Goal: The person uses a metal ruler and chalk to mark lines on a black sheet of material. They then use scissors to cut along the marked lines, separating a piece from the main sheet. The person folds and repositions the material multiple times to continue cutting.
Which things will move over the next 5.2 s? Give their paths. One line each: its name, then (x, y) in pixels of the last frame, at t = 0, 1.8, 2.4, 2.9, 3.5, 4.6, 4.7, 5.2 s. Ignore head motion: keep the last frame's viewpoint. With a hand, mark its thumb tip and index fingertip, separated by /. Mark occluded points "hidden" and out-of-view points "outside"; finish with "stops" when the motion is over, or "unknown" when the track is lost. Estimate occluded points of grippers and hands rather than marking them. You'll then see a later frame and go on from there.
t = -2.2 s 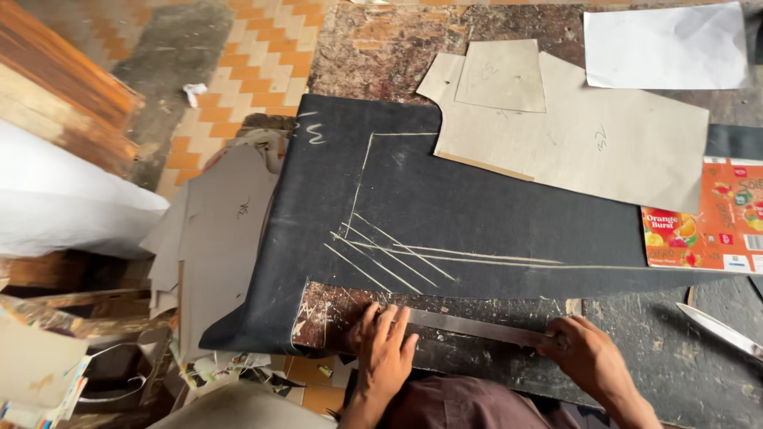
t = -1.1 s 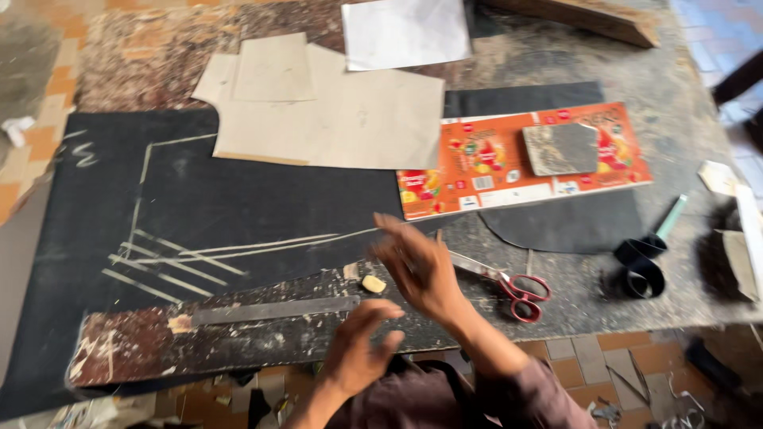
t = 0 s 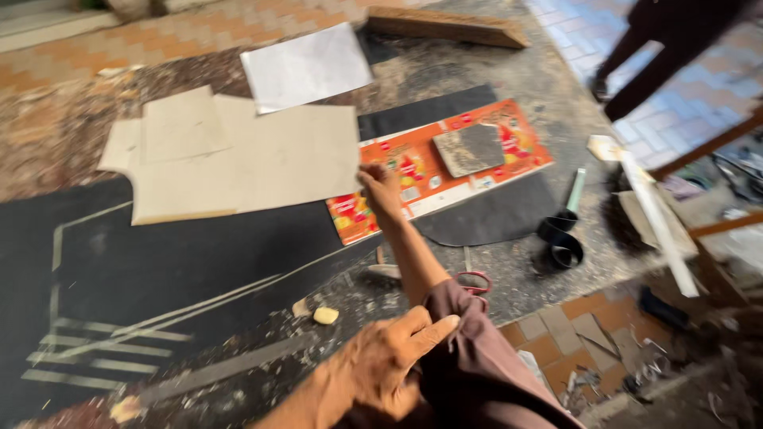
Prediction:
red-handled scissors: (459, 284) (459, 284) (417, 305) (380, 324) outside outside outside outside
left hand: (411, 364)/(454, 324) (207, 385)/(205, 381) (74, 420)/(69, 424) outside outside outside outside outside
right hand: (349, 157)/(351, 148) (323, 392)/(332, 379) unknown

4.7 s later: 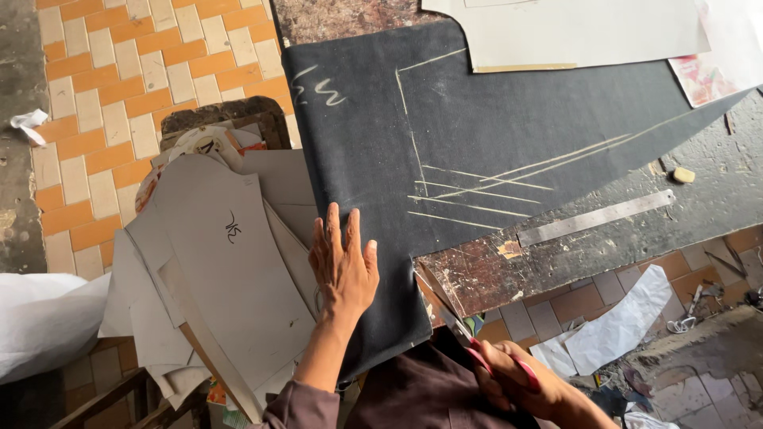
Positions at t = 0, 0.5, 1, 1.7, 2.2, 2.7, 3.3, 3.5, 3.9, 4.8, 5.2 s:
red-handled scissors: (461, 332) (421, 302) (418, 297) (418, 239) (417, 205) (416, 174) (411, 150) (410, 131) (409, 128) (395, 70) (504, 124)
left hand: (372, 244)/(352, 213) (372, 241)/(354, 208) (372, 213)/(359, 202) (373, 214)/(358, 184) (373, 213)/(358, 182) (372, 212)/(357, 182) (373, 211)/(357, 182) (373, 210)/(357, 181) (374, 210)/(356, 182) (390, 216)/(357, 180) (399, 233)/(356, 181)
right hand: (488, 343)/(496, 386) (413, 321)/(421, 347) (409, 316)/(417, 346) (414, 258)/(418, 291) (416, 221)/(420, 257) (416, 187)/(423, 221) (404, 156)/(418, 188) (401, 138)/(420, 172) (393, 129)/(414, 161) (378, 70)/(398, 105) (497, 140)/(504, 169)

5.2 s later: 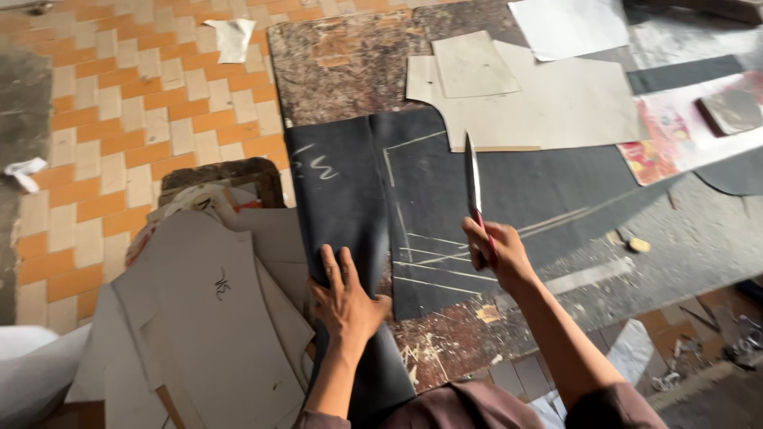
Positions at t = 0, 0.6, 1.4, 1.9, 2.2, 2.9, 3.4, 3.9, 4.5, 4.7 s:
red-handled scissors: (476, 209) (607, 349) (618, 346) (706, 259) (690, 255) (697, 227) stops
small notched black piece of material: (340, 226) (228, 339) (205, 344) (184, 336) stops
left hand: (382, 301)/(343, 252) (187, 387)/(185, 354) (257, 354)/(256, 341) (332, 272)/(322, 277) (387, 241)/(361, 241) (395, 242)/(375, 228) (408, 239)/(394, 216) (409, 237)/(409, 219) (409, 234)/(409, 218) (412, 230)/(411, 213)
right hand: (469, 222)/(477, 246) (587, 366)/(590, 388) (604, 374)/(603, 381) (671, 278)/(673, 293) (648, 267)/(653, 269) (520, 293)/(520, 276) (538, 267)/(547, 249) (534, 261)/(541, 245) (502, 259)/(501, 233) (501, 256)/(501, 232)

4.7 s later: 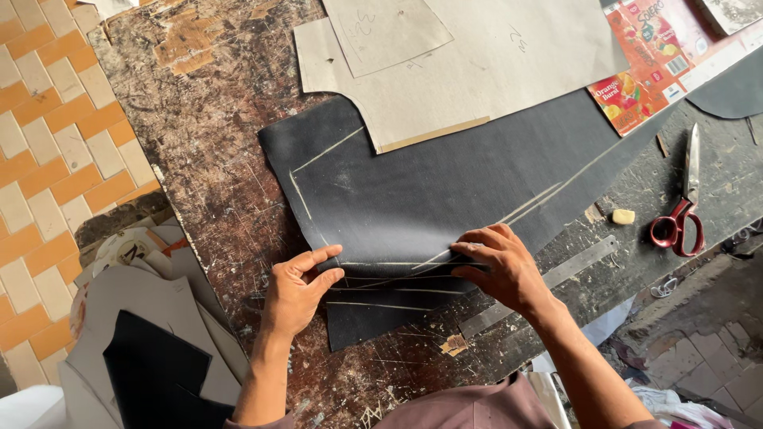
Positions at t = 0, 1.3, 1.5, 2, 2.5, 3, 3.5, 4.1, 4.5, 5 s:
large black sheet with chalk lines: (473, 181) (473, 180) (474, 180) (474, 181) (474, 179) (474, 179) (474, 175) (474, 175) (475, 165) (475, 178)
left hand: (341, 271)/(337, 248) (340, 257)/(337, 231) (339, 257)/(338, 238) (338, 256)/(339, 245) (340, 255)/(337, 246) (337, 244)/(339, 235) (341, 235)/(340, 223) (337, 262)/(341, 252) (348, 218)/(345, 210) (330, 270)/(332, 267)
right hand: (454, 275)/(449, 246) (450, 263)/(447, 246) (450, 263)/(447, 247) (449, 261)/(447, 247) (450, 264)/(448, 247) (454, 251)/(452, 241) (457, 237)/(459, 227) (462, 242)/(454, 236) (474, 217)/(473, 209) (459, 260)/(443, 253)

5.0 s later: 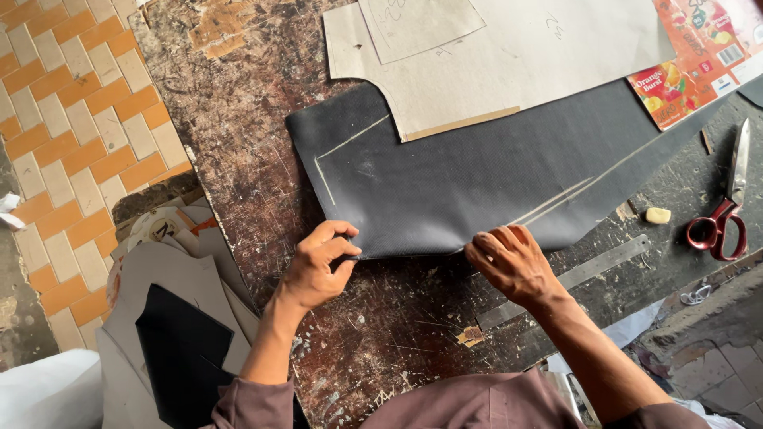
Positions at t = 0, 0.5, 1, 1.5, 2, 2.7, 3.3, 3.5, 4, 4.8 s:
left hand: (352, 256)/(354, 253) (357, 258)/(366, 249) (430, 293)/(426, 240) (437, 286)/(426, 236) (418, 276)/(402, 229) (398, 277)/(379, 231) (428, 286)/(417, 239) (426, 287)/(417, 239) (437, 283)/(422, 238) (430, 283)/(421, 242)
right hand: (481, 253)/(465, 245) (479, 259)/(463, 246) (505, 260)/(481, 243) (450, 285)/(441, 239) (435, 286)/(428, 237) (435, 290)/(433, 240) (458, 285)/(463, 234) (470, 283)/(477, 233) (469, 284)/(478, 231) outside

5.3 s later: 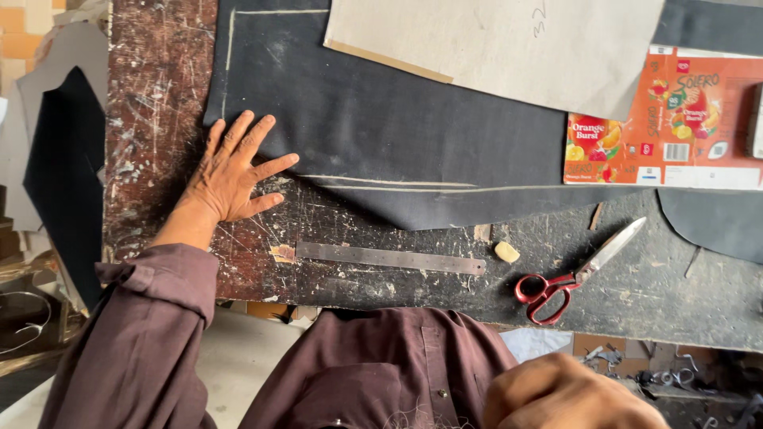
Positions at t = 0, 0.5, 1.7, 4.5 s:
red-handled scissors: (582, 274) (582, 274) (586, 272) (564, 279)
left hand: (284, 197)/(296, 157) (281, 195)/(295, 155) (283, 194)/(295, 155) (259, 193)/(277, 152)
right hand: outside (475, 297)/(448, 272) (531, 291)/(564, 281) unknown

